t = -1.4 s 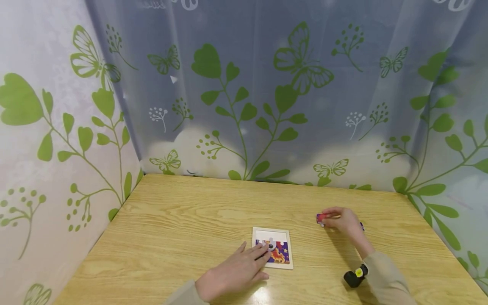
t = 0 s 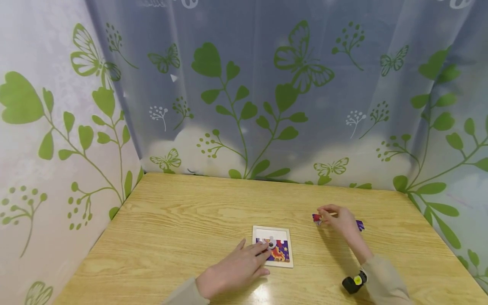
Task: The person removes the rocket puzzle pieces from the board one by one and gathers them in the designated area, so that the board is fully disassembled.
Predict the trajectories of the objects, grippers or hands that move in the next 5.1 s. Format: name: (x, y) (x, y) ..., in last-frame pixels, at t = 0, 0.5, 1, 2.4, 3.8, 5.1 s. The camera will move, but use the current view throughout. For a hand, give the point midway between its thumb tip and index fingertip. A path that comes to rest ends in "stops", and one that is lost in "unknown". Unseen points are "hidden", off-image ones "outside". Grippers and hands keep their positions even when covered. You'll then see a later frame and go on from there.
red and purple puzzle piece: (282, 245) (282, 245) (282, 245) (283, 244) (284, 242) (315, 231)
left hand: (270, 256) (271, 255) (275, 257) (277, 263) stops
right hand: (315, 207) (305, 212) (293, 221) (281, 233) (282, 235) (313, 222)

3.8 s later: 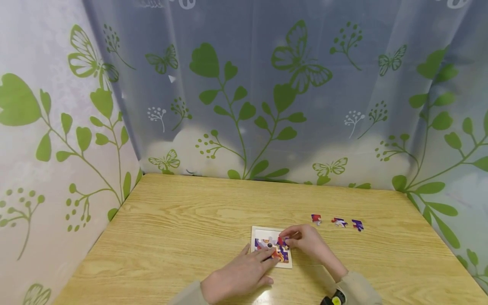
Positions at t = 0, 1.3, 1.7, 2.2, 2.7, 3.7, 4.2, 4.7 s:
red and purple puzzle piece: (283, 242) (314, 232) (332, 230) (356, 232) (363, 239) stops
right hand: (281, 235) (312, 222) (331, 222) (354, 226) (359, 232) (357, 215) (331, 214) (305, 216)

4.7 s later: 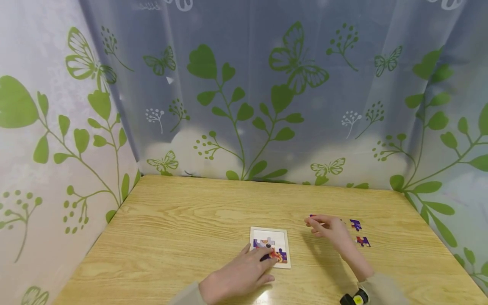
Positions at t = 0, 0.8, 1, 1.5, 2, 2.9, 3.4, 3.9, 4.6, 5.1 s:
white puzzle piece with rocket window: (269, 245) (269, 245) (269, 245) (269, 244) (267, 242) (275, 231) (288, 229) (305, 231) (334, 233) (340, 234)
left hand: (275, 262) (264, 259) stops
right hand: (303, 216) (274, 226) (271, 227) (268, 228) (266, 231) (274, 221) (285, 218) (302, 220) (329, 222) (335, 228)

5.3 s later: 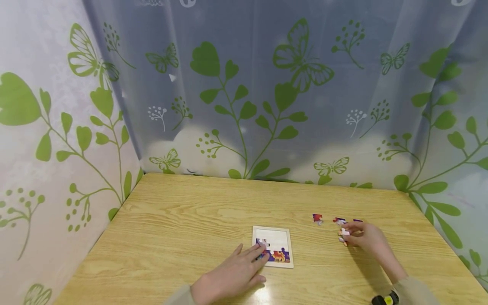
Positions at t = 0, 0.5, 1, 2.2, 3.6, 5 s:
purple and white puzzle piece: (261, 241) (261, 241) (261, 241) (261, 241) (261, 242) (289, 233)
right hand: (337, 228) (339, 220) (319, 221) (275, 226) (261, 234) (289, 223)

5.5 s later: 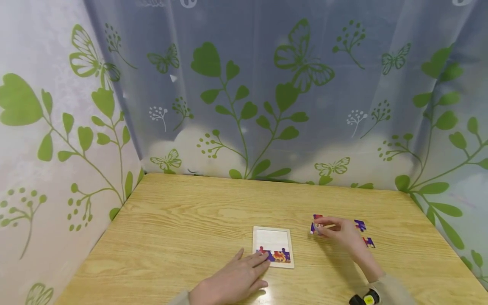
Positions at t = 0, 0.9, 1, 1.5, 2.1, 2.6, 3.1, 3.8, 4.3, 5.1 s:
purple and white puzzle piece: (314, 230) (320, 235) stops
orange and purple puzzle piece: (282, 257) (282, 257) (282, 257) (282, 257) (282, 257) (282, 257) (283, 256) (284, 256) (286, 251) (314, 239)
right hand: (312, 221) (318, 227) (318, 226) (314, 222) (293, 229) (283, 238) (281, 239) (283, 244) (284, 241) (309, 229)

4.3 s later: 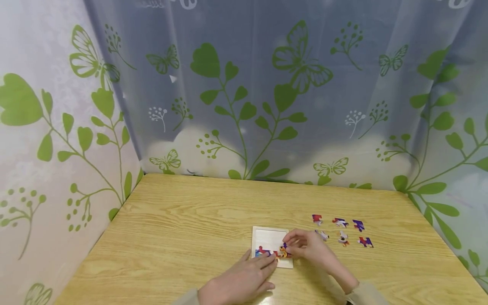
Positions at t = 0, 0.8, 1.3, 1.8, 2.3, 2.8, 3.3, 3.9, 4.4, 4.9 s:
orange and purple puzzle piece: (285, 251) (313, 239) (340, 243) (364, 251) (372, 258) stops
right hand: (283, 241) (308, 229) (334, 232) (358, 241) (363, 249) (364, 238) (345, 229) (312, 225) (287, 229) (274, 239)

